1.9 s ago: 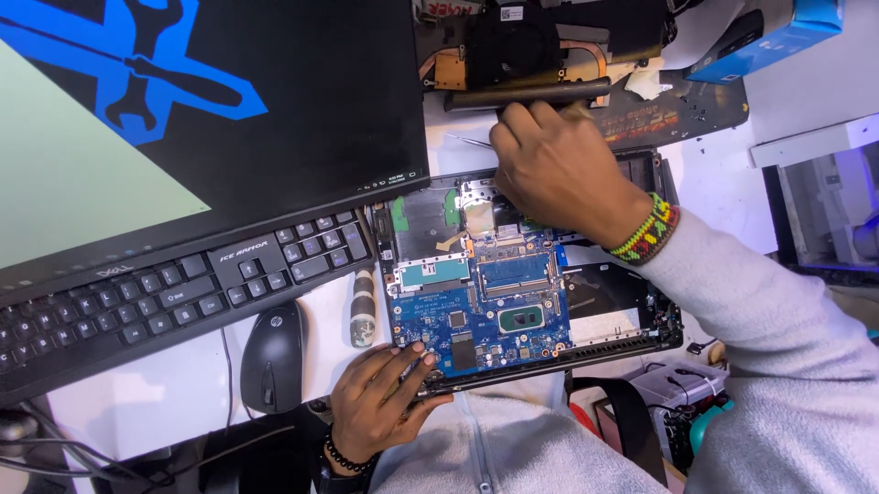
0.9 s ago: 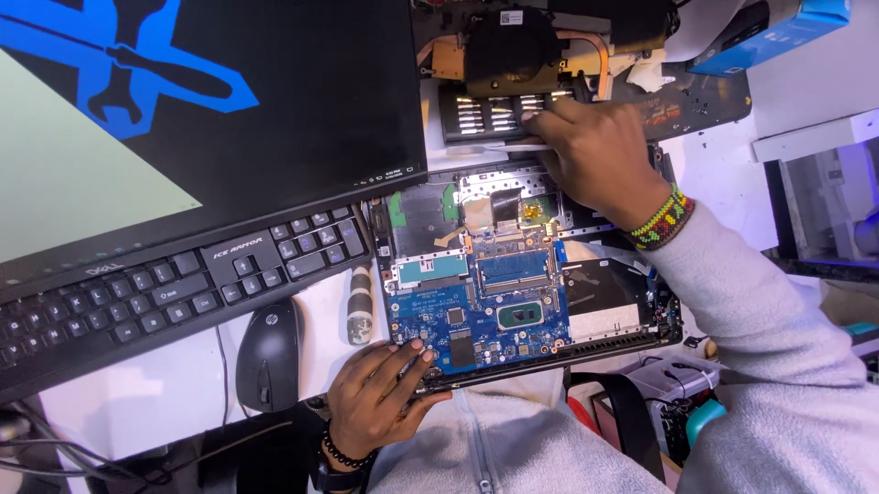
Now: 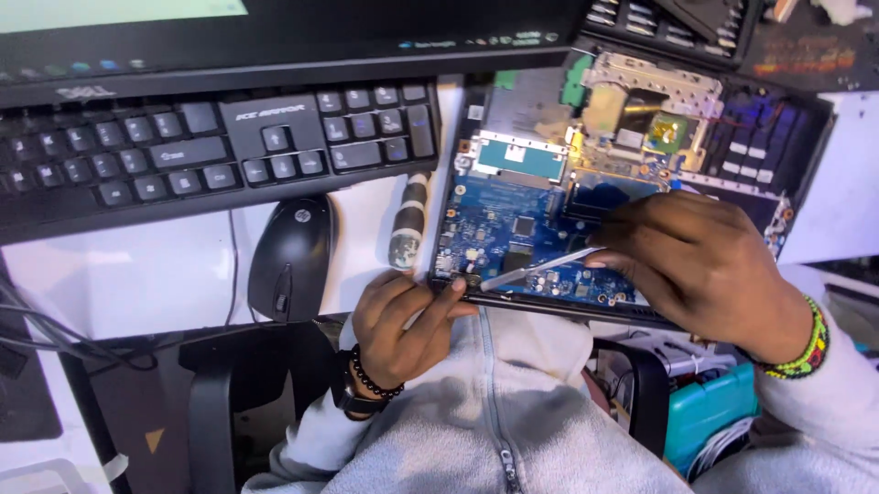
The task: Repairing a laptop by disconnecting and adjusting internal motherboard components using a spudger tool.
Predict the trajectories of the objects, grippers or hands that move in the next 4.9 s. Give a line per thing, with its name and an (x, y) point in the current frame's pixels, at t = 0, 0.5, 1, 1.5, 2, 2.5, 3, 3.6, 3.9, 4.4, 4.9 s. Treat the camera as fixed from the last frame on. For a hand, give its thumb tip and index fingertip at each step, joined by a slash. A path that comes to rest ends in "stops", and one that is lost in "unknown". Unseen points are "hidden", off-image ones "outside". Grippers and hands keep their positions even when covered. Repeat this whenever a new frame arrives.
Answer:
metal spudger: (577, 257) (549, 240) (557, 245) (566, 238) (563, 239) (565, 238) (561, 239) (547, 243) (542, 247) (526, 242) (515, 238)
left hand: (470, 299)/(460, 286) (447, 306)/(472, 298) (457, 304)/(472, 300) (469, 298)/(469, 303) (473, 300)/(469, 304) (472, 299)/(467, 302) (468, 296)/(470, 307) (463, 304)/(472, 307) (472, 300)/(465, 310) (458, 314)/(466, 311) (450, 318)/(461, 307)
right hand: (598, 266)/(607, 250) (566, 248)/(588, 233) (572, 250)/(607, 244) (560, 262)/(580, 233) (561, 248)/(558, 230) (545, 256)/(545, 236) (545, 240)/(543, 234) (535, 233)/(557, 242) (542, 250)/(559, 244) (514, 257)/(562, 231) (504, 256)/(562, 233)

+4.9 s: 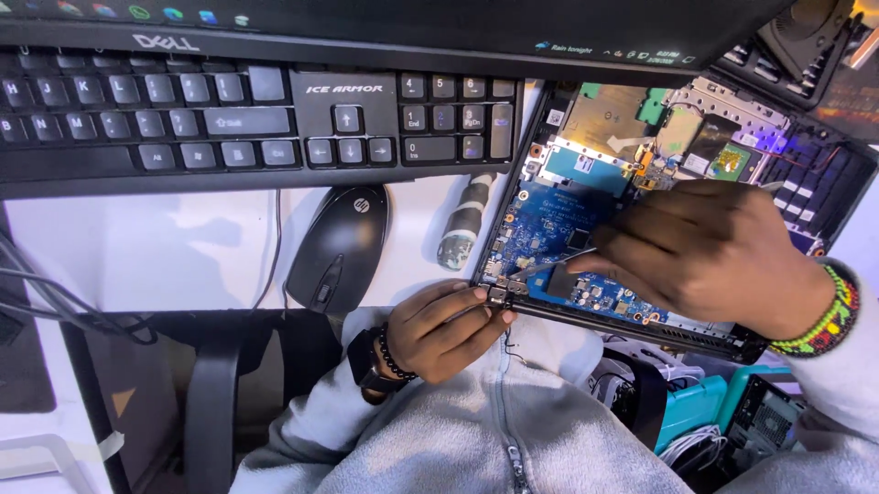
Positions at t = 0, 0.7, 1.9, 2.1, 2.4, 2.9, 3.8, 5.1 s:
metal spudger: (584, 252) (554, 256) (599, 201) (540, 253) (541, 252) (534, 254) (603, 203) (654, 224)
right hand: (570, 269)/(635, 254) (555, 262)/(626, 250) (569, 242)/(553, 233) (550, 245)/(543, 229) (551, 247)/(552, 228) (540, 248)/(544, 229) (562, 229)/(562, 234) (645, 225)/(743, 175)

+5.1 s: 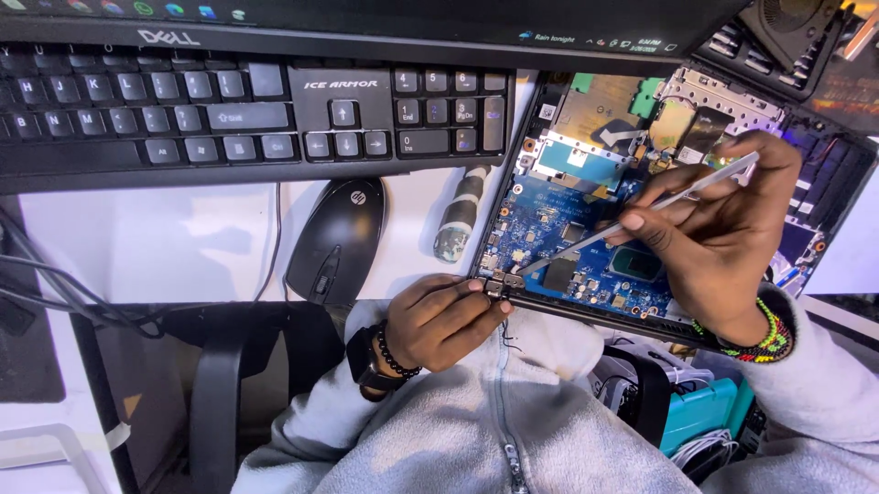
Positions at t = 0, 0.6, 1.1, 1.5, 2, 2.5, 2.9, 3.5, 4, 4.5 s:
metal spudger: (640, 213) (603, 251) (578, 259) (575, 265) (565, 267) (558, 271) (558, 271) (559, 278) (563, 276) (565, 270)
left hand: (493, 312)/(508, 305) (496, 310)/(507, 306) (493, 311)/(505, 306) (499, 308)/(505, 309) (501, 310)/(504, 314) (503, 305)/(500, 316) (500, 293)/(496, 301) (506, 301)/(513, 291) (500, 299)/(505, 304) (498, 308)/(502, 301)
right hand: (632, 214)/(724, 161) (673, 250)/(631, 238) (595, 267)/(628, 262) (576, 277)/(631, 277) (555, 276)/(627, 278) (563, 285)/(623, 285) (565, 281)/(621, 281) (561, 285)/(625, 296) (554, 287)/(627, 306) (558, 277)/(625, 295)

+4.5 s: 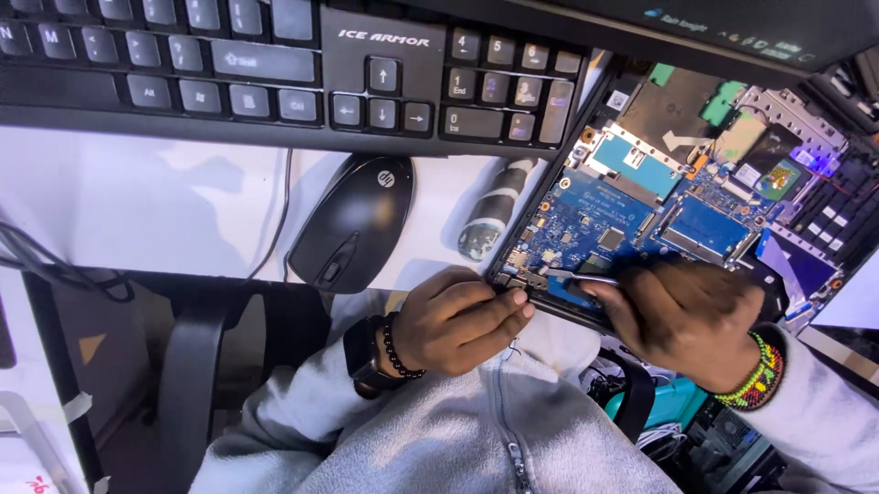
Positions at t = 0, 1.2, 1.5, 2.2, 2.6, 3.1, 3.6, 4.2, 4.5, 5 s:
metal spudger: (591, 277) (607, 285) (599, 283) (594, 320) (572, 333) (570, 342) (568, 345) (569, 349) (589, 358) (646, 349)
left hand: (522, 314)/(529, 308) (524, 313)/(532, 307) (527, 316)/(533, 308) (579, 322)/(539, 286) (555, 294)/(554, 264) (552, 288)/(554, 260) (553, 290)/(553, 258) (558, 281)/(552, 258) (559, 285)/(553, 269) (557, 290)/(564, 269)
right hand: (582, 283)/(651, 311) (606, 294)/(679, 332) (594, 291)/(670, 325) (604, 345)/(592, 318) (580, 337)/(568, 269) (570, 339)/(572, 271) (564, 325)/(569, 265) (565, 317)/(572, 267) (578, 322)/(576, 272) (598, 317)/(578, 296)

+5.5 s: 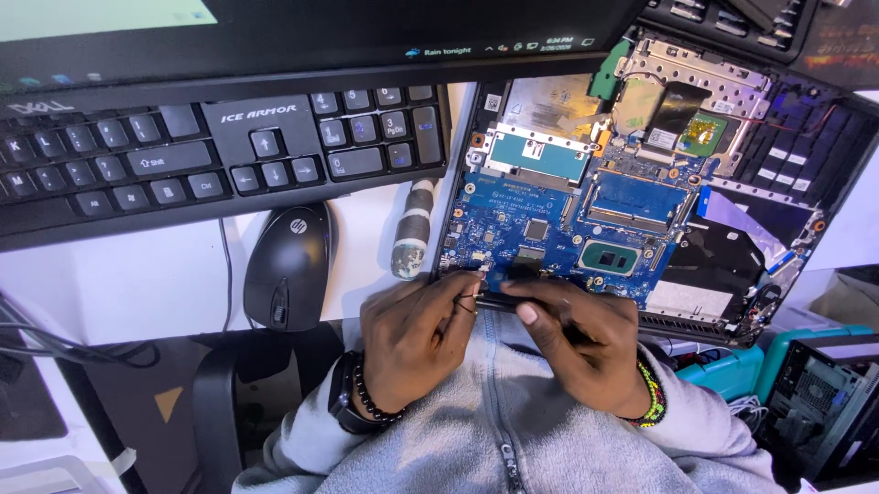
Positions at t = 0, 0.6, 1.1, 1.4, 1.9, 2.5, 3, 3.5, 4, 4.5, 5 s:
metal spudger: (574, 333) (507, 295) (485, 279) (523, 271) (578, 259) (569, 260) (555, 230) (537, 246) (527, 257) (551, 262) (531, 262)
left hand: (469, 288)/(475, 278) (471, 309)/(472, 302) (458, 329)/(466, 317) (452, 337)/(466, 318) (455, 329)/(467, 315) (454, 324)/(467, 313) (459, 320)/(465, 315) (456, 318)/(462, 309) (453, 314)/(461, 310) stops
right hand: (525, 313)/(510, 292) (490, 307)/(494, 277) (506, 275)/(491, 260) (511, 299)/(531, 259) (596, 265)/(567, 262) (547, 277)/(558, 264) (510, 265)/(542, 242) (499, 274)/(563, 254) (491, 278)/(556, 263) (494, 283)/(550, 273) (496, 281)/(567, 289)

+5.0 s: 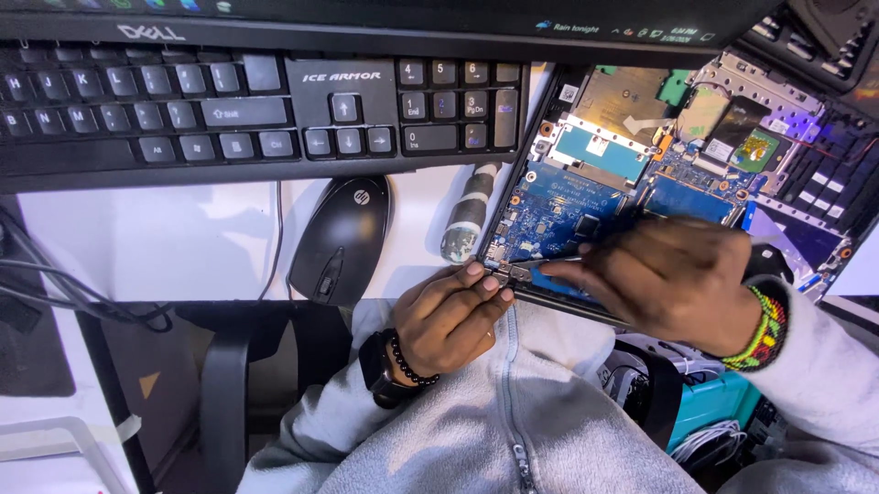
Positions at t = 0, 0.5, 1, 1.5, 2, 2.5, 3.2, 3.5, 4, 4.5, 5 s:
metal spudger: (584, 257) (614, 207) (604, 197) (609, 208) (606, 208) (601, 210) (644, 258) (651, 247) (543, 320) (530, 293) (535, 299)
left hand: (492, 300)/(507, 294) (492, 298)/(505, 292) (493, 301)/(503, 296) (497, 300)/(502, 296) (492, 300)/(501, 296) (489, 300)/(501, 294) (478, 296)/(498, 297) (486, 297)/(501, 295) (489, 306)/(500, 292) (492, 303)/(497, 288) (504, 283)/(488, 291)
right hand: (547, 272)/(618, 286) (539, 262)/(607, 235) (541, 254)/(610, 218) (541, 257)/(612, 235) (545, 256)/(589, 230) (535, 261)/(585, 232) (541, 268)/(609, 285) (553, 256)/(609, 267) (551, 308)/(543, 267) (529, 301)/(544, 268) (542, 306)/(547, 270)

